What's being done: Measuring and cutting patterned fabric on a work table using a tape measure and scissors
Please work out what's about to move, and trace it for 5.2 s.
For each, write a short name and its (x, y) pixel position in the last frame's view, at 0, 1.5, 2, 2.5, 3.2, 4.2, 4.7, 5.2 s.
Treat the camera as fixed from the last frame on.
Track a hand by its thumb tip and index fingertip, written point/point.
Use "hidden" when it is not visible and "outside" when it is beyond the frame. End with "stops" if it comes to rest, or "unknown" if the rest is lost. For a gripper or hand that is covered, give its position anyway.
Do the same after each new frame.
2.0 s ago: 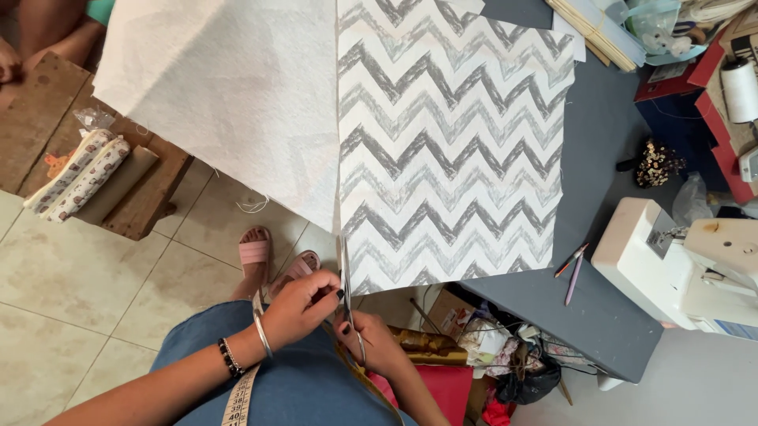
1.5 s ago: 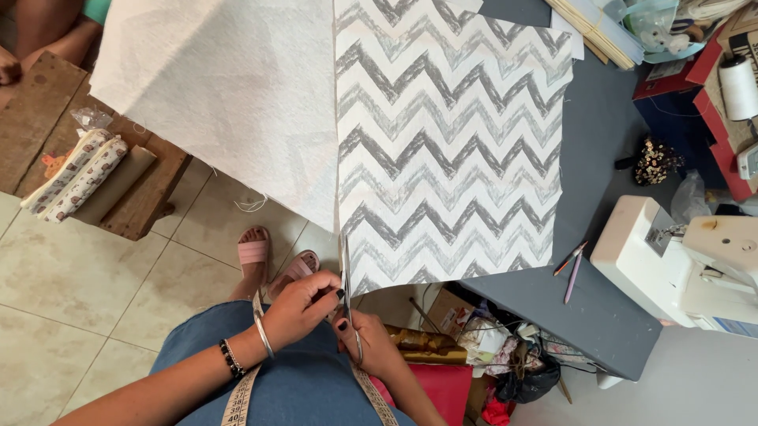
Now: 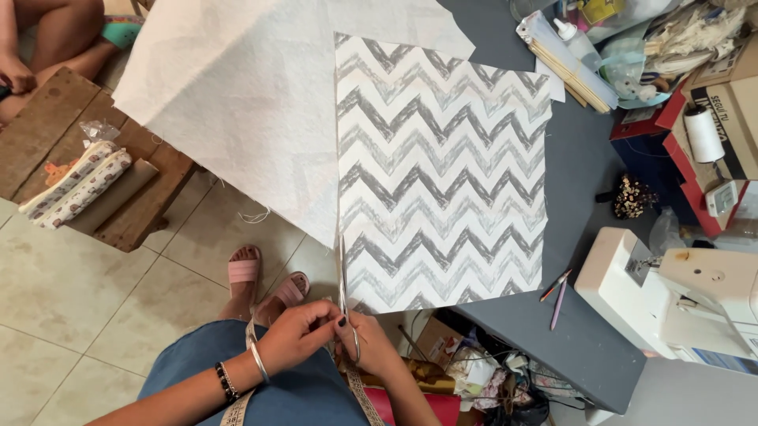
metal scissors: (343, 298) (351, 320) (353, 321) (353, 316) stops
left hand: (340, 321)/(340, 331) (311, 289)/(321, 286) (349, 308)/(334, 313) (347, 326)/(329, 329) (348, 330)/(334, 336) (349, 330)/(336, 336) (349, 332)/(336, 336) (350, 334)/(342, 340)
right hand: (337, 318)/(339, 339) (347, 348)/(354, 366) (354, 346)/(354, 371) (350, 336)/(350, 361) (349, 335)/(354, 358) stops

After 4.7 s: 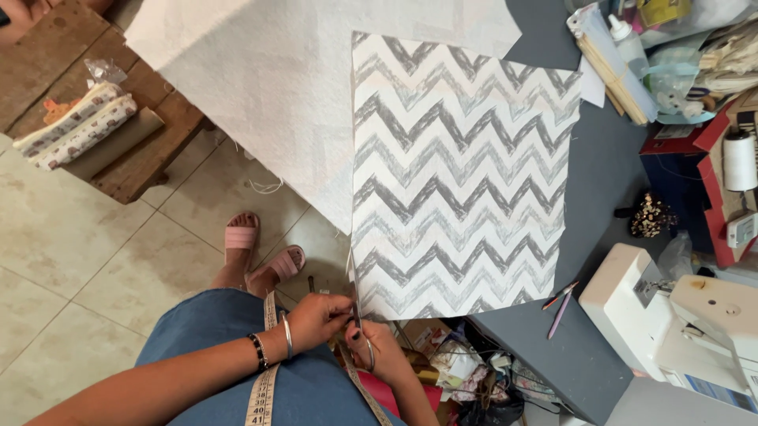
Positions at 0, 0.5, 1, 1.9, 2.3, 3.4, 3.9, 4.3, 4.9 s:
grey and white chevron fabric: (462, 178) (460, 179) (460, 179) (461, 179) (459, 180) (438, 151) (438, 151) (424, 133) (454, 152)
metal scissors: (356, 308) (358, 302) (356, 302) (358, 303) (358, 316) (447, 372) (456, 372) (457, 353) (459, 328)
left hand: (347, 318)/(334, 321) (348, 320)/(340, 326) (343, 322)/(341, 327) (344, 322)/(343, 326) (350, 321)/(353, 320) (303, 105)/(317, 60) (416, 323)/(417, 313) (417, 297)/(406, 300) (452, 293)/(455, 299)
right hand: (351, 327)/(353, 347) (352, 323)/(350, 344) (351, 319)/(349, 344) (351, 321)/(353, 340) (355, 345)/(355, 360) (425, 375)/(413, 385) (442, 375)/(426, 379) (444, 364)/(433, 365) (444, 330)/(435, 330)

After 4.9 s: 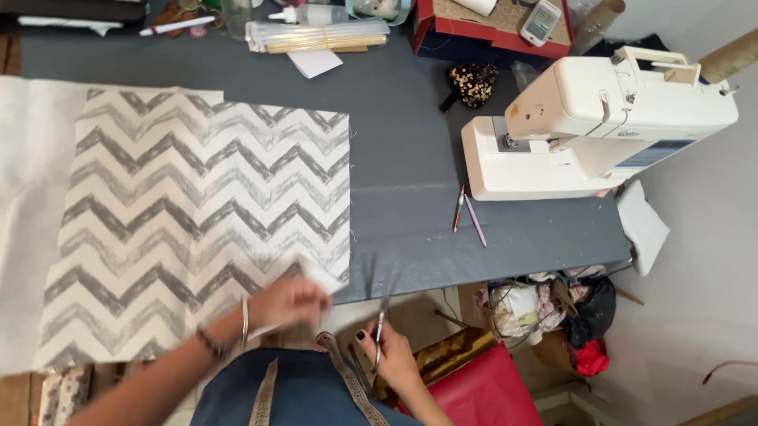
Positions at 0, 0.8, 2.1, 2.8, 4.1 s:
grey and white chevron fabric: (204, 219) (225, 222) (187, 236) (189, 232) (180, 228)
metal scissors: (380, 317) (397, 324) (387, 333) (385, 331) (378, 335)
left hand: (320, 310)/(330, 310) (299, 104)/(304, 86) (169, 114)/(207, 91) (165, 106)/(203, 80) (147, 105)/(185, 83)
right hand: (360, 334)/(367, 337) (355, 324)/(375, 327) (357, 348)/(397, 332) (353, 347)/(386, 319) (349, 349)/(383, 329)

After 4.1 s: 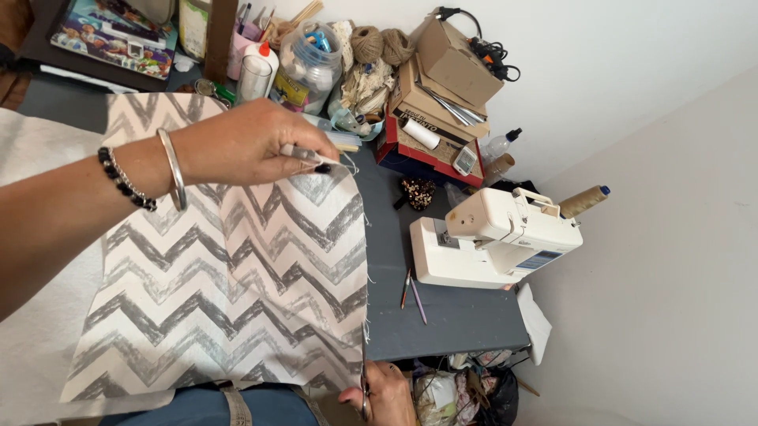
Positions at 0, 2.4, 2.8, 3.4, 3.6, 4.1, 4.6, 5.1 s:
grey and white chevron fabric: (225, 260) (221, 266) (224, 275) (225, 271) (224, 275) (218, 275) stops
metal scissors: (364, 379) hidden (360, 335) (365, 338) (366, 337) (361, 320) (366, 323) (365, 314)
left hand: (315, 169)/(339, 162) (311, 192)/(337, 186) (314, 203)/(342, 200) (312, 201)/(341, 198) (316, 204)/(341, 199) (318, 211)/(340, 206) (319, 211)/(339, 206) (321, 217)/(339, 214)

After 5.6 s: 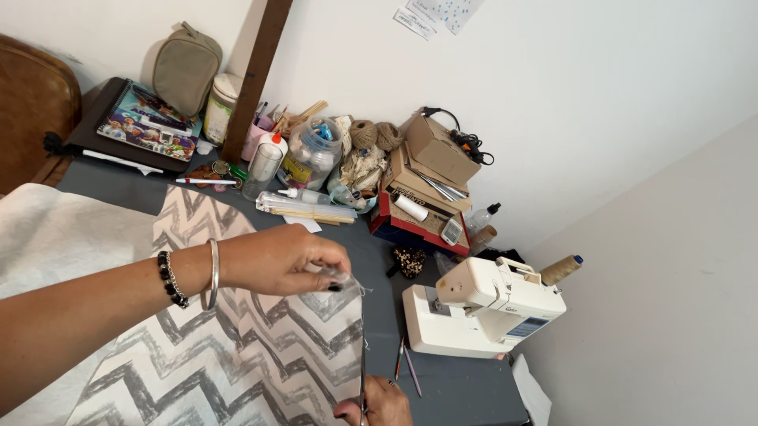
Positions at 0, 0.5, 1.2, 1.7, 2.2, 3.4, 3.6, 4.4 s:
metal scissors: (362, 379) (362, 384) (367, 367) (369, 366) (367, 351) (378, 342) (378, 342) (381, 329)
left hand: (337, 284)/(342, 287) (342, 280)/(338, 285) (345, 279)/(345, 282) (350, 276)/(354, 277) (352, 280)/(358, 282) (366, 283)/(376, 283) (365, 280)/(376, 276) (367, 288)/(368, 292)
right hand: (338, 395)/(364, 403) (336, 403)/(368, 406) (339, 389)/(363, 385) (343, 391)/(370, 390) (338, 376)/(365, 365) (353, 363)/(368, 350) (353, 362)/(366, 346) (354, 351)/(369, 333)

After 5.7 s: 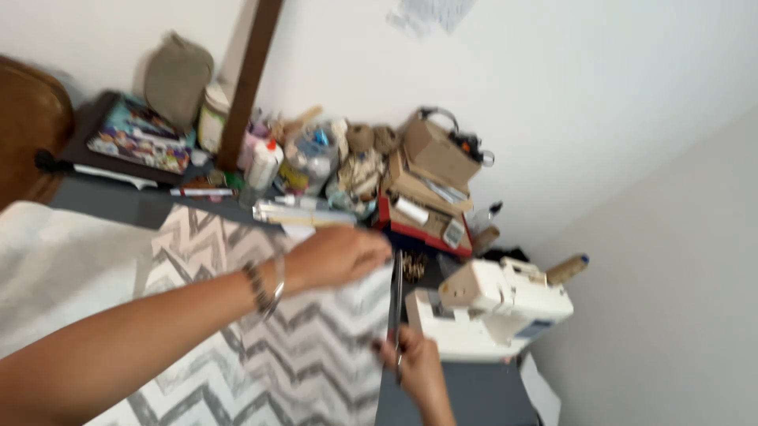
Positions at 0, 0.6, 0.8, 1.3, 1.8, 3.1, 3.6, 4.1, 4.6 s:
grey and white chevron fabric: (263, 343) (233, 349) (229, 343) (236, 342) (243, 339) (243, 325) stops
metal scissors: (397, 319) (391, 383) (383, 360) stops
white and yellow tape measure: hidden outside outside outside outside outside (235, 424) (234, 422) (238, 419)
left hand: (384, 256)/(381, 267) (94, 385)/(86, 345) (98, 396)/(81, 371) (117, 379)/(100, 358) outside outside outside/(102, 422) outside/(172, 402) outside/(176, 404)
right hand: (381, 341)/(383, 349) (395, 407)/(400, 399) (396, 392)/(395, 381) (349, 377)/(361, 368) outside/(371, 413) (326, 413)/outside (307, 411)/(302, 387) (295, 414)/(299, 406) (302, 411)/(299, 399)

